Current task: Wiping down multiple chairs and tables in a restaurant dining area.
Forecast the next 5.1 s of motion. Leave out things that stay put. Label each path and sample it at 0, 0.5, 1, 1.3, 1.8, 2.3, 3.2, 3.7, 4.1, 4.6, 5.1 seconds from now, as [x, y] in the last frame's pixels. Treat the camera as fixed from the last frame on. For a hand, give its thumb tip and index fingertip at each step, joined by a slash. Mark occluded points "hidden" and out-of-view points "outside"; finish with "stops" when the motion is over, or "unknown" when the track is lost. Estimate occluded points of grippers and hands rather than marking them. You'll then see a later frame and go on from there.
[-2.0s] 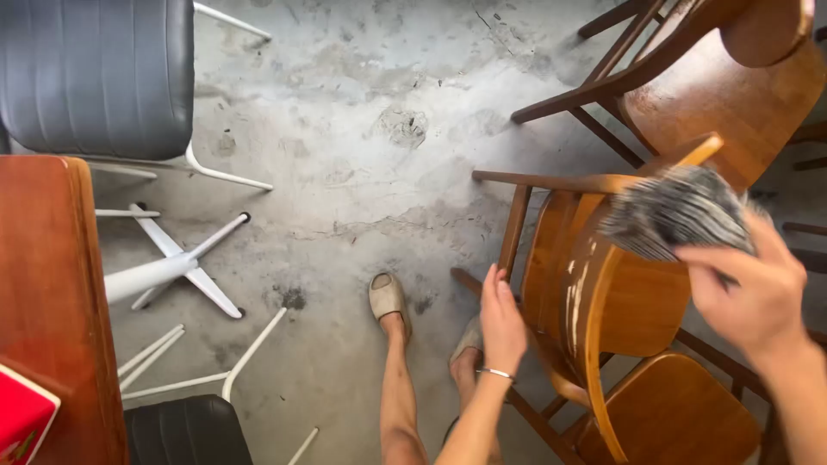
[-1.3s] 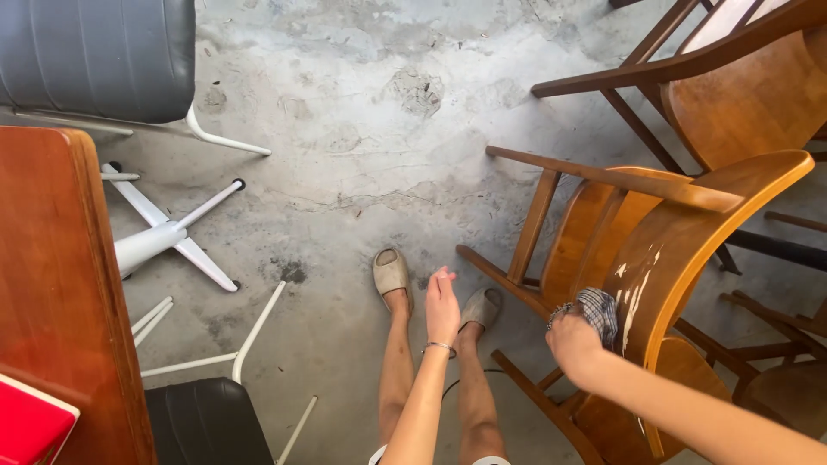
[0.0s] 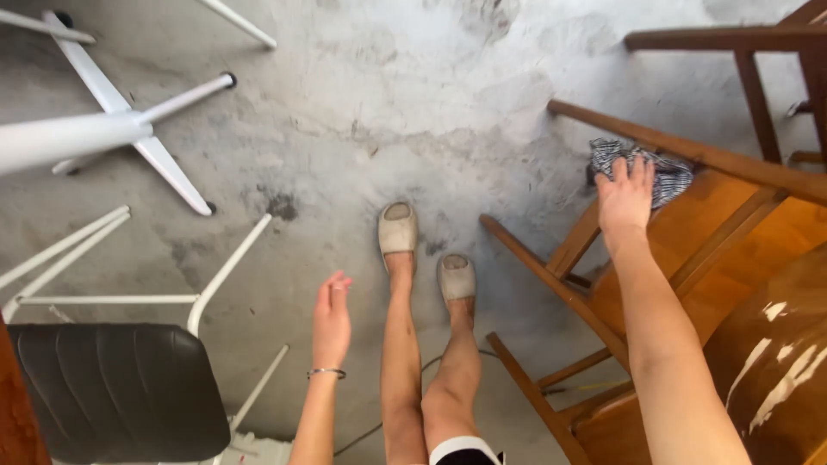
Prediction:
black and white checked cloth: [642, 173] [615, 161] [485, 285] [371, 455] outside outside outside [19, 457] [69, 461] [80, 387] [127, 399]
left hand: [339, 286]/[345, 275] [394, 277]/[403, 267] [381, 350]/[392, 327] outside outside outside outside outside outside outside outside
right hand: [606, 187]/[601, 179] [618, 182]/[612, 173] [505, 302]/[496, 291] [400, 449]/[391, 448] outside outside outside [35, 455]/[23, 461] outside [114, 400]/[81, 392] [162, 408]/[125, 409]

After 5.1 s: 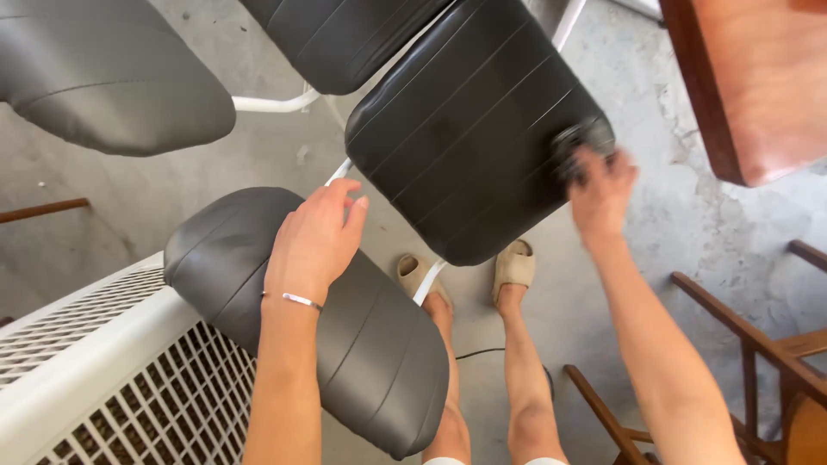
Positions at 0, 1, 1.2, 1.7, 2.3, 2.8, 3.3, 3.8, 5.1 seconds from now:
black and white checked cloth: [581, 147] [223, 193] [284, 313] [179, 197] [254, 169] [333, 412] [702, 394] outside outside
left hand: [359, 202]/[349, 190] [70, 251]/[71, 207] [130, 259]/[133, 236] [84, 270]/[122, 233] [180, 234]/[177, 213] [177, 215]/[188, 197] [337, 241]/[316, 193] outside outside
right hand: [579, 181]/[578, 153] [231, 214]/[208, 184] [330, 338]/[284, 322] [230, 215]/[187, 204] [280, 178]/[259, 166] [361, 429]/[340, 417] [726, 422]/[715, 378] outside outside

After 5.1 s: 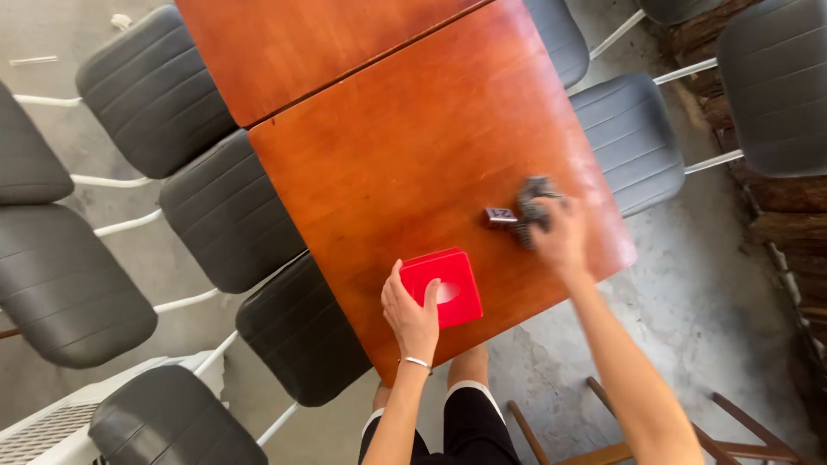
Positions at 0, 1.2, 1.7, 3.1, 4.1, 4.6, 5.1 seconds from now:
black and white checked cloth: [536, 207] [326, 91] [420, 59] [430, 24] [436, 378] [644, 280] [572, 51]
red tissue box: [441, 289] [442, 274] [425, 270] [400, 277] [392, 263] stops
table number 21 sign: [501, 216] [470, 216] stops
left hand: [438, 282]/[399, 264] [422, 254]/[384, 242] [404, 260]/[367, 244] [375, 261]/[336, 259] [389, 362]/[366, 356] [519, 329]/[459, 323] [551, 116]/[542, 108]
right hand: [536, 227]/[538, 202] [339, 115]/[323, 103] [423, 81]/[419, 60] [435, 48]/[430, 34] [433, 416]/[417, 407] [638, 282]/[645, 274] [580, 75]/[572, 54]

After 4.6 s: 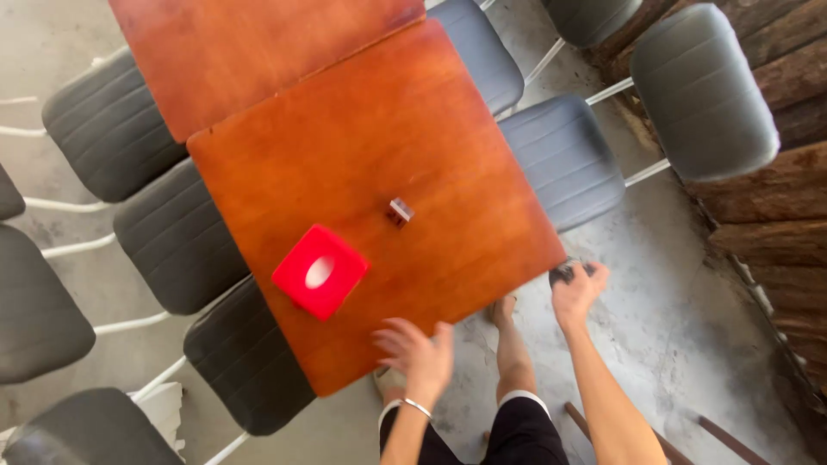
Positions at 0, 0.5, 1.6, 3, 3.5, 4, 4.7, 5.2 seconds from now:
black and white checked cloth: [567, 273] [481, 60] [513, 120] [621, 145] [639, 162] [594, 191] [640, 185] [531, 186]
left hand: [443, 324]/[387, 321] [461, 117]/[452, 110] [520, 111]/[524, 106] [525, 115]/[527, 114] [526, 117]/[529, 118] [526, 117]/[528, 119] [529, 115]/[531, 115] [531, 109]/[532, 109]
right hand: [562, 275]/[567, 266] [491, 81]/[481, 63] [514, 136]/[506, 131] [603, 158]/[615, 143] [618, 181]/[624, 162] [597, 210]/[597, 198] [619, 194]/[631, 179] [529, 200]/[520, 195]

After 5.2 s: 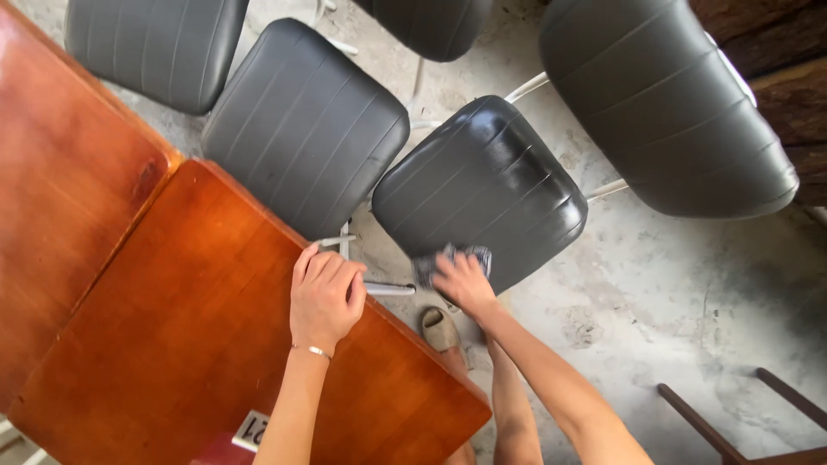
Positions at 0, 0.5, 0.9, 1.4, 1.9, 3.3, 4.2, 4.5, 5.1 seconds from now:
black and white checked cloth: [452, 265] [511, 249] outside [619, 4] [562, 33] [425, 14] outside [242, 51] [227, 123]
left hand: [358, 270]/[359, 269] [460, 242]/[434, 231] [526, 230]/[457, 220] [524, 219]/[453, 212] [524, 219]/[453, 212] [374, 129]/[317, 161] [374, 118]/[315, 151] [385, 127]/[327, 158] [354, 148]/[316, 153]
right hand: [452, 286]/[440, 282] [518, 264]/[495, 261] [585, 60]/[559, 51] [649, 49]/[603, 65] [556, 72]/[545, 76] [440, 35]/[428, 61] outside [263, 82]/[238, 74] [198, 145]/[187, 135]

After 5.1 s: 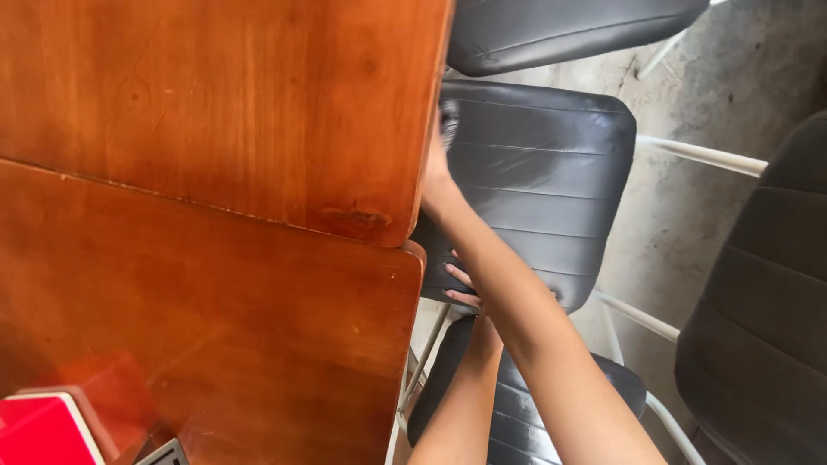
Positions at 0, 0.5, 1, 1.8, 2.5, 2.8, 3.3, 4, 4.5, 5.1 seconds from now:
black and white checked cloth: [447, 123] [434, 188] [586, 133] [628, 130] [474, 339] outside outside outside outside outside
left hand: [498, 252]/[474, 245] [527, 316]/[506, 268] [466, 348]/[423, 320] [442, 315]/[446, 257] outside/[465, 426] unknown
right hand: [399, 107]/[402, 80] [381, 207]/[388, 170] [557, 161]/[549, 134] [624, 172]/[622, 142] [469, 378]/[483, 348] outside outside outside outside outside

